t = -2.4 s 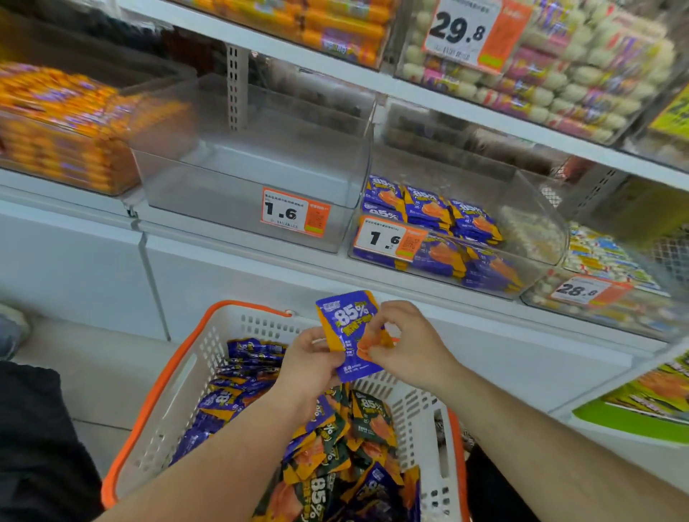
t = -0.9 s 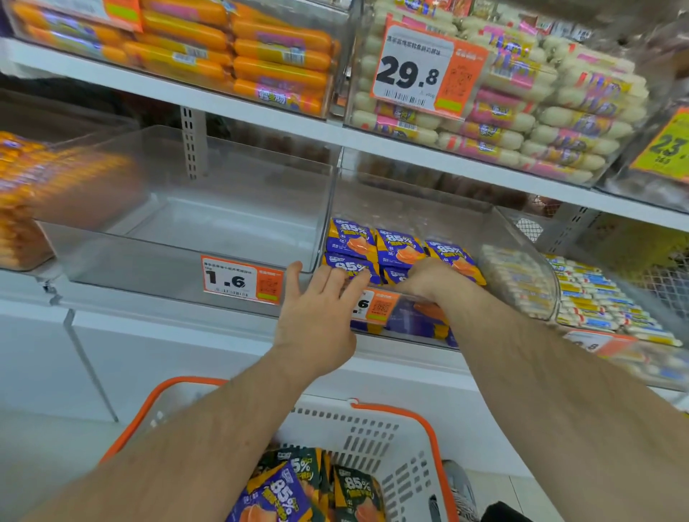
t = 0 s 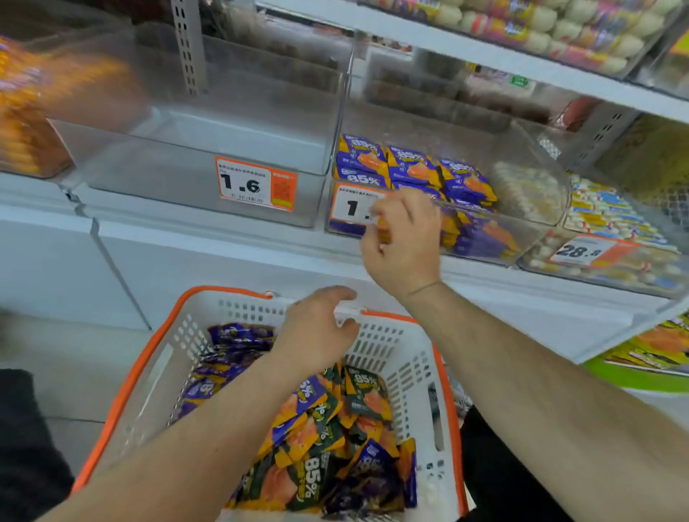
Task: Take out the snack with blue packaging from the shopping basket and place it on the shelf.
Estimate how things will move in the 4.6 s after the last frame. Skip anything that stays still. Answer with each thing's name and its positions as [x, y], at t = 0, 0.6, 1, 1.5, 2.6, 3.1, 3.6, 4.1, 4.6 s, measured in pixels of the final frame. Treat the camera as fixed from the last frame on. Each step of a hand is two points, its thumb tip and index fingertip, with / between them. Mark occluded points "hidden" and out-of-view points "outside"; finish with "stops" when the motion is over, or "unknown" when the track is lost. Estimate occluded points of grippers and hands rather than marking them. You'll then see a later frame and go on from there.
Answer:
blue 85% snack packet: hidden hidden [359, 447] [352, 320] [472, 193] [488, 225] stops
left hand: [353, 315]/[355, 286] [316, 408]/[326, 401] [321, 421]/[322, 396] [342, 339]/[352, 330] [406, 244]/[412, 173] [408, 242]/[412, 172] [357, 377]/[361, 366] [334, 418]/[339, 406] [333, 422]/[339, 410]
right hand: [375, 223]/[375, 211] [368, 432]/[364, 427] [370, 406]/[363, 416] [365, 286]/[382, 267] [458, 209]/[475, 211] [491, 171]/[496, 183] [365, 356]/[372, 370] [395, 452]/[394, 430] [383, 423]/[380, 419]

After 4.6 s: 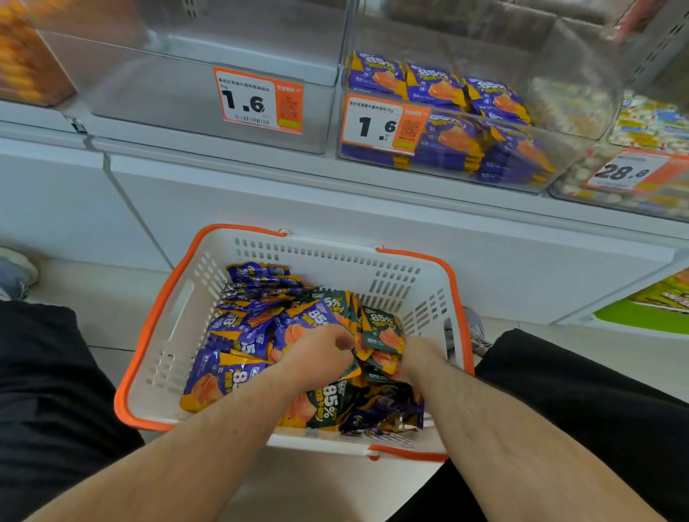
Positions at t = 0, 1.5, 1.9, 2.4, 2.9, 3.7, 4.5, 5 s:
blue 85% snack packet: [396, 396] [436, 64] [406, 30] [376, 57] [380, 66] stops
blue 85% snack packet: hidden hidden hidden hidden hidden hidden [319, 317] [318, 208]
left hand: [347, 348]/[354, 339] [394, 10]/[397, 32] [365, 40]/[362, 7] [363, 33]/outside [352, 30]/outside [328, 326]/[340, 323] [328, 314]/[338, 330] [325, 243]/[332, 224]
right hand: [397, 354]/[395, 352] [405, 104]/[435, 100] [389, 32]/[409, 55] [362, 47]/[378, 79] outside/[387, 15] [382, 378]/[389, 377] [327, 321]/[324, 323] [302, 266]/[331, 234]

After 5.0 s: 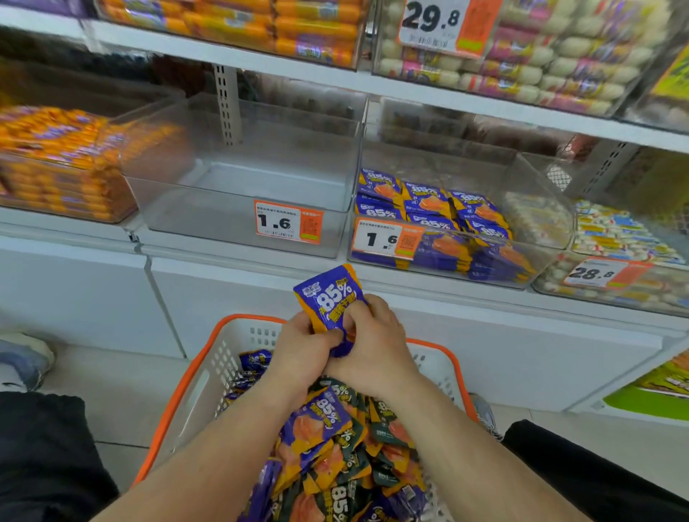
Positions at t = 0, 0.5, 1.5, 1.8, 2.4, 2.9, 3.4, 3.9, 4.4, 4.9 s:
blue 85% snack packet: [333, 306] [440, 181] [421, 191] [418, 191] [428, 196] stops
blue 85% snack packet: hidden hidden hidden hidden hidden [405, 501] [367, 429] [330, 323] [445, 197] [467, 200]
left hand: [339, 338]/[346, 321] [401, 165]/[397, 168] [380, 195]/[381, 171] [379, 199]/[380, 169] [358, 360]/[363, 326] [345, 433]/[352, 416] [343, 418]/[338, 446] [345, 359]/[357, 342] [443, 186]/[447, 215] [428, 199]/[421, 192]
right hand: [320, 361]/[345, 331] [419, 211]/[449, 196] [395, 186]/[422, 192] [406, 181]/[426, 187] [376, 305]/[392, 332] [393, 450]/[388, 448] [372, 403]/[372, 412] [336, 381]/[350, 349] [437, 220]/[460, 215] [450, 189]/[478, 191]

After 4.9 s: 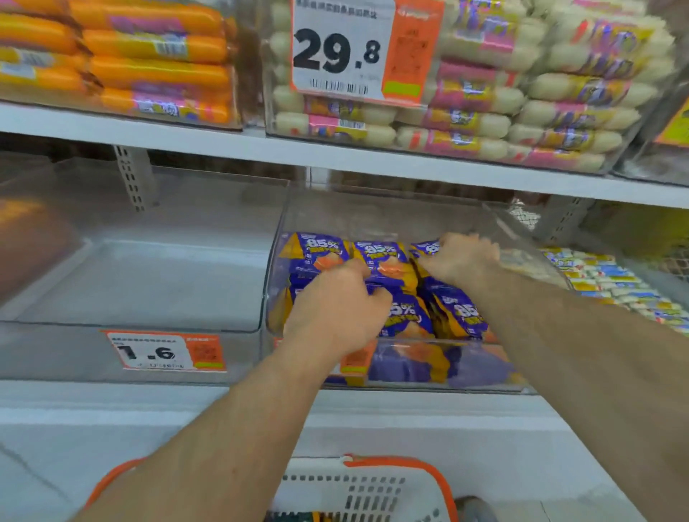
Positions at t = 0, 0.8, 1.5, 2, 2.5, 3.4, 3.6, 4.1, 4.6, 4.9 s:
blue 85% snack packet: [433, 256] [424, 265] [450, 269] stops
blue 85% snack packet: hidden hidden hidden hidden outside outside outside [332, 413] [318, 286] [308, 304]
left hand: [379, 287]/[370, 273] [373, 279]/[386, 276] outside outside outside outside outside/[280, 520] [270, 414]/[295, 403] [280, 349]/[260, 330] [280, 349]/[261, 328]
right hand: [411, 254]/[444, 250] [426, 229]/[441, 264] outside unknown

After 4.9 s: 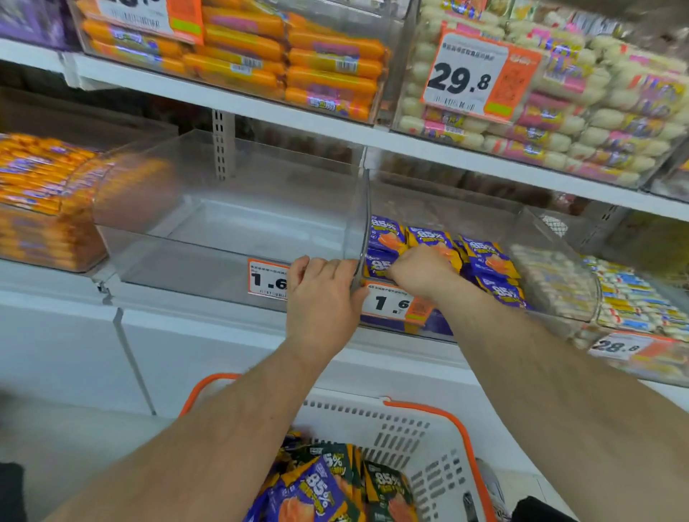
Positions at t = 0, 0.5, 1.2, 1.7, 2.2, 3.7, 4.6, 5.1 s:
blue 85% snack packet: [306, 496] [306, 496] [305, 494] [288, 483] [355, 400] [434, 277] [452, 292] [452, 292]
blue 85% snack packet: hidden hidden hidden outside outside outside outside [303, 514]
left hand: [361, 294]/[351, 276] [322, 335]/[323, 295] [270, 488]/[277, 475] [266, 464]/[283, 491] [349, 423]/[363, 390] [356, 318]/[367, 265] outside/[269, 496] [278, 501]/[273, 463]
right hand: [392, 269]/[396, 280] [399, 285]/[403, 262] outside/[312, 477] [316, 477]/[315, 488] [329, 454]/[351, 400] [437, 277]/[438, 282] outside [339, 491]/[335, 482]

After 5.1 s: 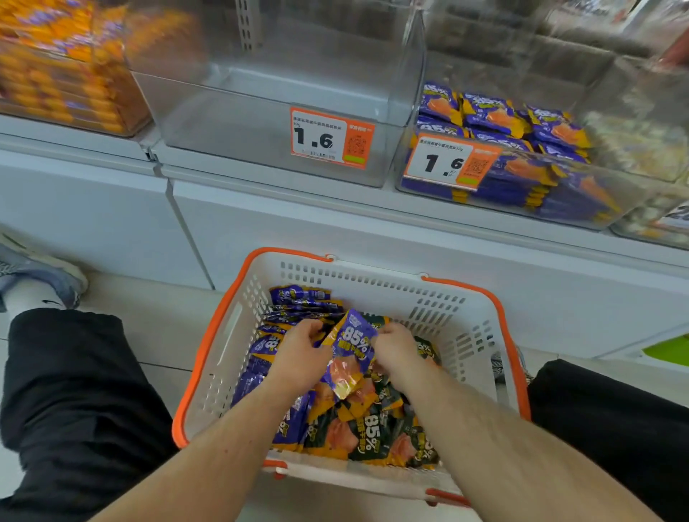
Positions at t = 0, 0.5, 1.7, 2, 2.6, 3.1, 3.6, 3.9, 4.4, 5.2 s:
blue 85% snack packet: [349, 353] [412, 270] [572, 141] [581, 167] [581, 167] [581, 167] [581, 167] [581, 167] [581, 167] hidden
blue 85% snack packet: hidden [334, 374] [334, 374] [334, 374] [334, 374] [335, 377] [386, 305] [412, 216] [497, 102] [427, 92]
left hand: [328, 343]/[321, 318] [387, 256]/[389, 247] [455, 195]/[461, 141] [468, 186]/[473, 114] [334, 321]/[334, 310] [328, 338]/[330, 327] [371, 300]/[381, 280] [394, 227]/[397, 201] [458, 65]/[448, 46] [429, 115]/[427, 35]
right hand: [378, 344]/[374, 339] [411, 252]/[435, 215] [554, 167]/[572, 167] [584, 134]/[598, 147] [362, 335]/[367, 340] [363, 375]/[358, 375] [406, 263]/[402, 269] [402, 232]/[434, 195] [466, 136]/[509, 91] [406, 105]/[424, 111]

